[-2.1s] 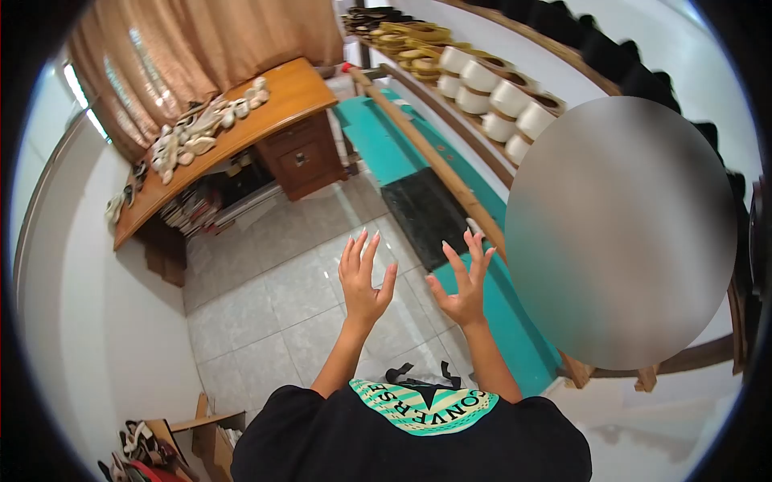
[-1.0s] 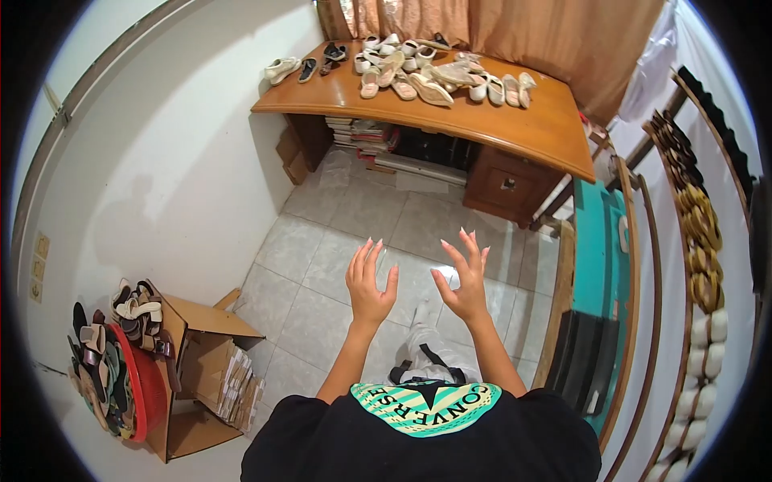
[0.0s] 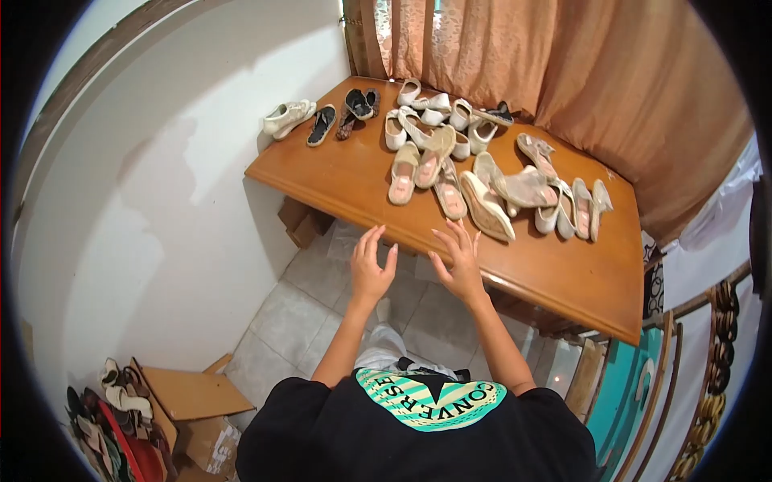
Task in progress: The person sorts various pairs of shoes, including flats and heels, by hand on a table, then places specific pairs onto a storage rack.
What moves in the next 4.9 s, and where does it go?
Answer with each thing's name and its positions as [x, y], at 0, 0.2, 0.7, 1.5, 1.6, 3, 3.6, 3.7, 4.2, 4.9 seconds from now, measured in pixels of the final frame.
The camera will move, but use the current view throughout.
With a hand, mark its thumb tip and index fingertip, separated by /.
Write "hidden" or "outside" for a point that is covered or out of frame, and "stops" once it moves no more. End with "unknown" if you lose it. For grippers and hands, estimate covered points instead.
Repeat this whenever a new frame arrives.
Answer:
white ballet flat with bow: [394, 130] [394, 130] [394, 130] [390, 126] [387, 125] [372, 148] [383, 155] [385, 155] [388, 150] [400, 147]
left hand: [394, 248]/[382, 228] [381, 189]/[372, 172] [368, 151]/[365, 148] [372, 148]/[374, 151] [373, 146]/[374, 149] [366, 144]/[368, 147] [373, 147]/[375, 148] [371, 145]/[376, 148] [376, 142]/[381, 145] [384, 138]/[390, 142]
right hand: [433, 257]/[436, 234] [409, 188]/[411, 171] [398, 144]/[394, 134] [394, 132]/[393, 130] [393, 131]/[391, 128] [383, 170]/[380, 161] [394, 136]/[397, 134] [397, 138]/[398, 135] [398, 149]/[405, 148] [413, 155]/[409, 159]

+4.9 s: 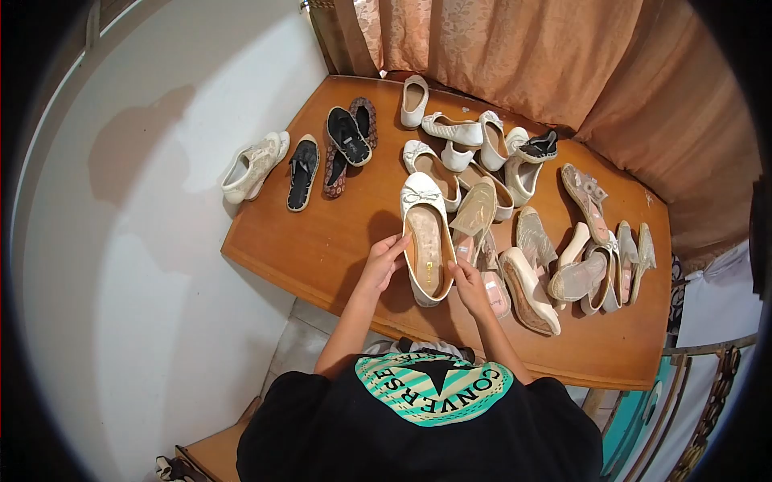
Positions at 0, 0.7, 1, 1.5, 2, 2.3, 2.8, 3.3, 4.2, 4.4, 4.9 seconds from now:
white ballet flat with bow: [426, 239] [475, 197] [478, 196] [480, 205] [472, 225] [466, 239] [461, 249] [465, 239] stops
white ballet flat with bow: [433, 170] [428, 170] [427, 168] [426, 169] [397, 161] [398, 208] [410, 240] [417, 237] [414, 248] [426, 260] [423, 271]
left hand: [403, 237]/[412, 236] [423, 176]/[417, 180] [434, 183]/[432, 186] [418, 174]/[418, 180] [388, 175]/[390, 174] [385, 226]/[387, 221] [405, 270]/[398, 251] [406, 265]/[403, 249] [395, 248]/[389, 232] [408, 256]/[402, 239] [399, 251]/[399, 217]
right hand: [450, 264]/[442, 264] [482, 239]/[480, 231] [479, 244]/[477, 236] [480, 250]/[479, 241] [469, 267]/[473, 255] [464, 277]/[471, 264] [457, 283]/[475, 263] [446, 285]/[444, 270] [437, 287]/[440, 273] [443, 254]/[450, 241] [447, 251]/[447, 234]

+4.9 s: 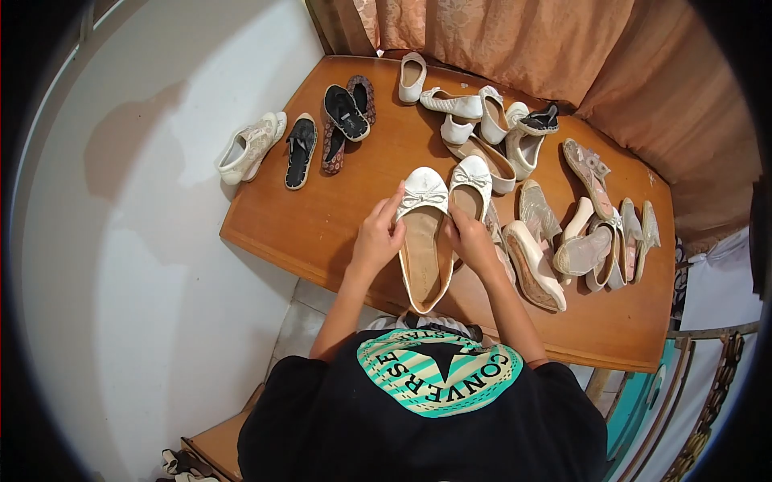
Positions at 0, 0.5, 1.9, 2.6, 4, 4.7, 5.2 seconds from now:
white ballet flat with bow: [469, 195] [469, 195] [462, 220] [488, 243] outside hidden hidden
white ballet flat with bow: [425, 240] [430, 235] [407, 224] [441, 222] [573, 475] outside hidden
left hand: [399, 220]/[398, 184] [412, 244]/[396, 211] [396, 259]/[396, 247] [423, 269]/[424, 244] outside/[555, 472] outside unknown
right hand: [449, 220]/[449, 202] [452, 219]/[455, 197] [459, 260]/[476, 245] [479, 290]/[494, 264] outside outside outside

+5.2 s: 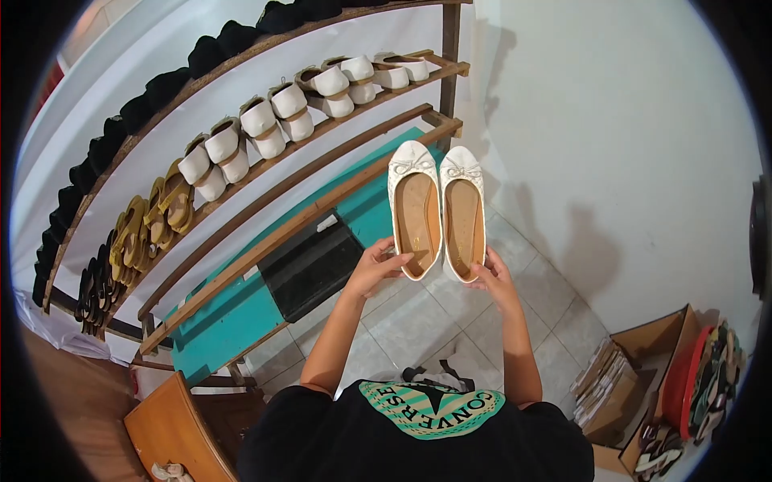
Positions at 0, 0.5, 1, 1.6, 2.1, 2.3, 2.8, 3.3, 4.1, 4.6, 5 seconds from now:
white ballet flat with bow: [463, 214] [485, 140] [476, 107] [449, 63] [442, 57] [443, 58] [442, 61] [429, 45] [409, 49] stops
white ballet flat with bow: [415, 210] [422, 104] [394, 53] [383, 49] [382, 60] stops
left hand: [409, 255]/[407, 238] [422, 127]/[422, 130] [390, 49]/[388, 63] [383, 40]/[379, 52] [376, 50]/[376, 62] [377, 51]/[377, 63] [378, 51]/[373, 64] [429, 76]/[415, 51] [421, 86]/[395, 63] stops
right hand: [473, 264]/[477, 242] [505, 176]/[498, 165] [500, 132]/[489, 128] [472, 76]/[460, 80] [467, 67]/[454, 73] [467, 66]/[456, 72] [467, 65]/[455, 72] [446, 48]/[435, 56] [415, 37]/[413, 55] stops

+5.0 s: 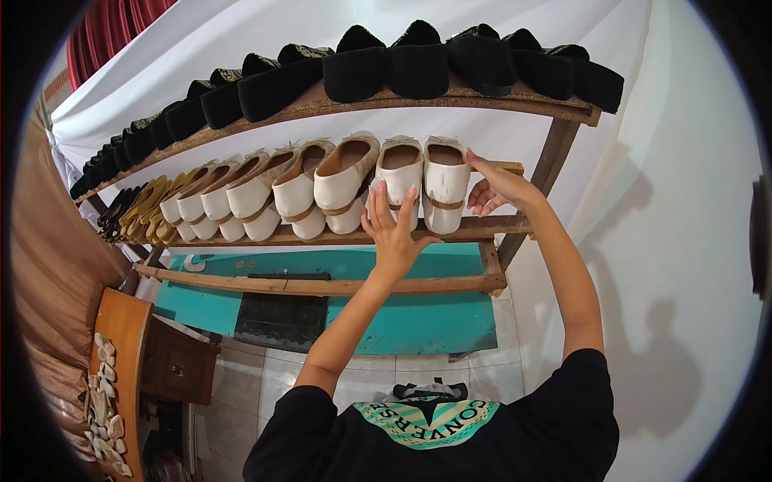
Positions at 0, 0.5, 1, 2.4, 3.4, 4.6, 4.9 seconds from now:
left hand: [436, 238]/[411, 189] [431, 252]/[404, 218] [372, 306]/[339, 289] outside [134, 438]/[126, 438] [111, 410]/[97, 409] [108, 412]/[98, 416]
right hand: [469, 151]/[466, 171] [476, 221]/[495, 187] [401, 294]/[398, 269] [193, 476]/[178, 470] [131, 426]/[125, 420] [116, 398]/[121, 390] [115, 397]/[120, 393]

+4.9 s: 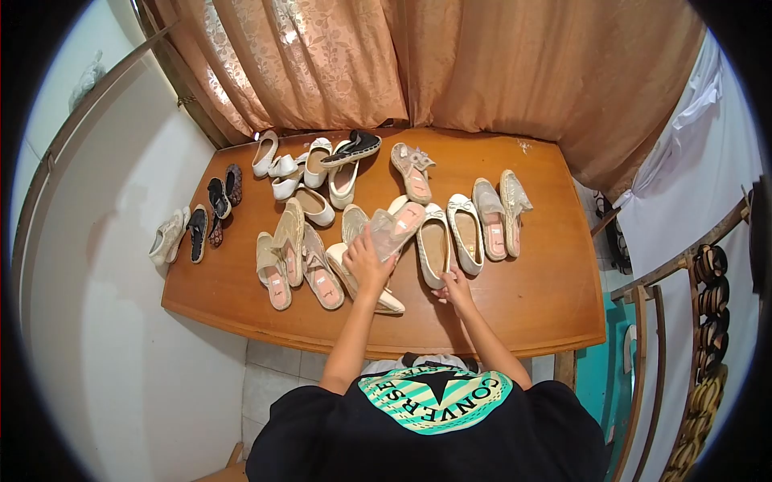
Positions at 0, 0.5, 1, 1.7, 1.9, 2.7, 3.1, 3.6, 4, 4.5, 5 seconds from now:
white ballet flat with bow: [434, 246] [441, 253] [433, 250] [423, 259] [420, 263] [430, 273] [427, 275] [426, 266] stops
white ballet flat with bow: [466, 234] [466, 234] [466, 234] [466, 234] [466, 234] [464, 240] [458, 276] [460, 276] [457, 275] stops
beige mesh mule with pink insole: [391, 234] [374, 230] stops
left hand: [396, 256]/[366, 225] [410, 258]/[383, 234] [429, 276]/[420, 269] [412, 272]/[412, 268] [412, 277]/[412, 276] [422, 282]/[421, 289] [418, 282]/[409, 273] [457, 316]/[452, 304] [461, 320]/[457, 306] [460, 313]/[455, 304] [459, 313]/[450, 304]
right hand: [441, 274]/[447, 268] [444, 296]/[451, 284] [439, 302]/[451, 280] [444, 296]/[441, 287] [471, 274]/[466, 271] [475, 261]/[481, 257] [467, 307]/[475, 295] [470, 306]/[474, 306] [472, 306]/[479, 281] [466, 308]/[470, 296] [467, 302]/[466, 307]

